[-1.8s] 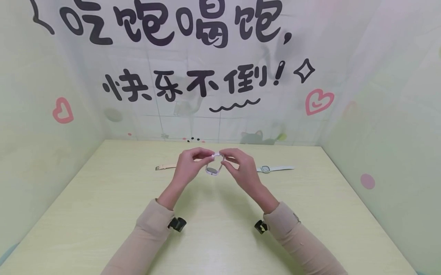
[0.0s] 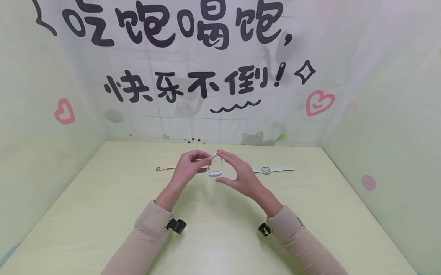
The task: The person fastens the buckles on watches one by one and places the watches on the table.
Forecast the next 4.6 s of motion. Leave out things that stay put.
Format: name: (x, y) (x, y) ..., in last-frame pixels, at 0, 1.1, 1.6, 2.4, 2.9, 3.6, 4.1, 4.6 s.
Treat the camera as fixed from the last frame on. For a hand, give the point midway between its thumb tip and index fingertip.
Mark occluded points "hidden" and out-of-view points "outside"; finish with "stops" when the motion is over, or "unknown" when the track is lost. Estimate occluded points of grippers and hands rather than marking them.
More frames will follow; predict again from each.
pale lavender watch: (214, 169) (217, 168) (220, 168) (221, 165) (219, 160) (216, 160) (216, 164) (216, 167)
right hand: (211, 166) (213, 163) (216, 162) (217, 161) (214, 155) (212, 155) (211, 161) (211, 164)

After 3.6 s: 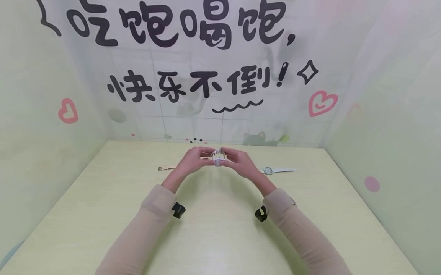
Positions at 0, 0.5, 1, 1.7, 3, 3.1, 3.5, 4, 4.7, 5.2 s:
pale lavender watch: (218, 160) (218, 164) (218, 167) (216, 172) stops
pink strap watch: (168, 168) (168, 168) (168, 168) (168, 168) (168, 168) (168, 168) (168, 168) (168, 168) (168, 168) (183, 162)
left hand: (210, 156) (209, 161) (209, 165) (209, 171) (207, 174) (207, 174) (206, 172) (201, 169) (189, 164) (181, 163)
right hand: (214, 155) (213, 160) (213, 164) (211, 171) (211, 173) (211, 173) (212, 171) stops

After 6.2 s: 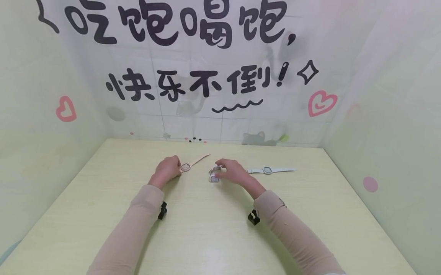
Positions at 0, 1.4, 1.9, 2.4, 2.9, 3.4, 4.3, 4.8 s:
pink strap watch: (185, 167) (207, 153) (210, 150) (210, 156) (213, 153) (212, 156) (221, 160) (219, 163)
left hand: (174, 170) (192, 149) (195, 149) (196, 153) (193, 149) (194, 141) (205, 144) (210, 148)
right hand: (209, 169) (205, 156) (220, 142) (219, 140) (228, 142) (224, 138) (215, 150) (213, 152)

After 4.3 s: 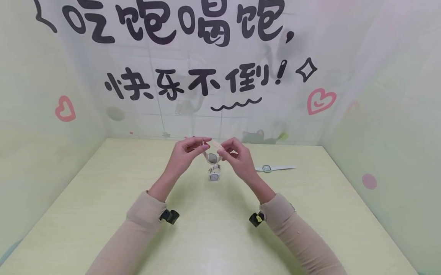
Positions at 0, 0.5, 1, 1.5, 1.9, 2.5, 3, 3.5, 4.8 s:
left hand: (203, 142) (208, 147) (209, 149) (207, 147) (207, 149) (210, 153) (208, 155) (208, 158) (207, 154)

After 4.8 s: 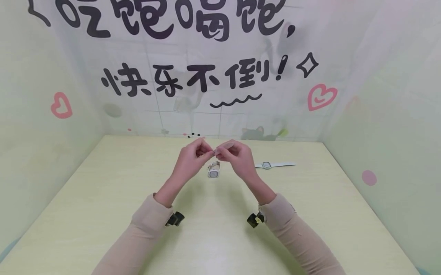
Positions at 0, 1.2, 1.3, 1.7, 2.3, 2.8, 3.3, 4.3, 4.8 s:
pink strap watch: (215, 153) (215, 156) (215, 156) (216, 154) (215, 154) (213, 158) (211, 165) stops

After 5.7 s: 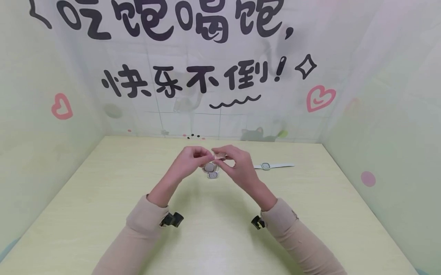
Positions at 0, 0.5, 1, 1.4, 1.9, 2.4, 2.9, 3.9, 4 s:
pink strap watch: (209, 165) (210, 165) (212, 163) (209, 161) (207, 165) (208, 158) (208, 157) (202, 156) (202, 155)
left hand: (207, 157) (200, 156) (203, 159) (199, 156) (204, 156) (199, 149) (198, 148) (192, 150) (191, 150)
right hand: (208, 156) (208, 157) (211, 155) (210, 157) (207, 157) (206, 155) (206, 151) (199, 149) (198, 150)

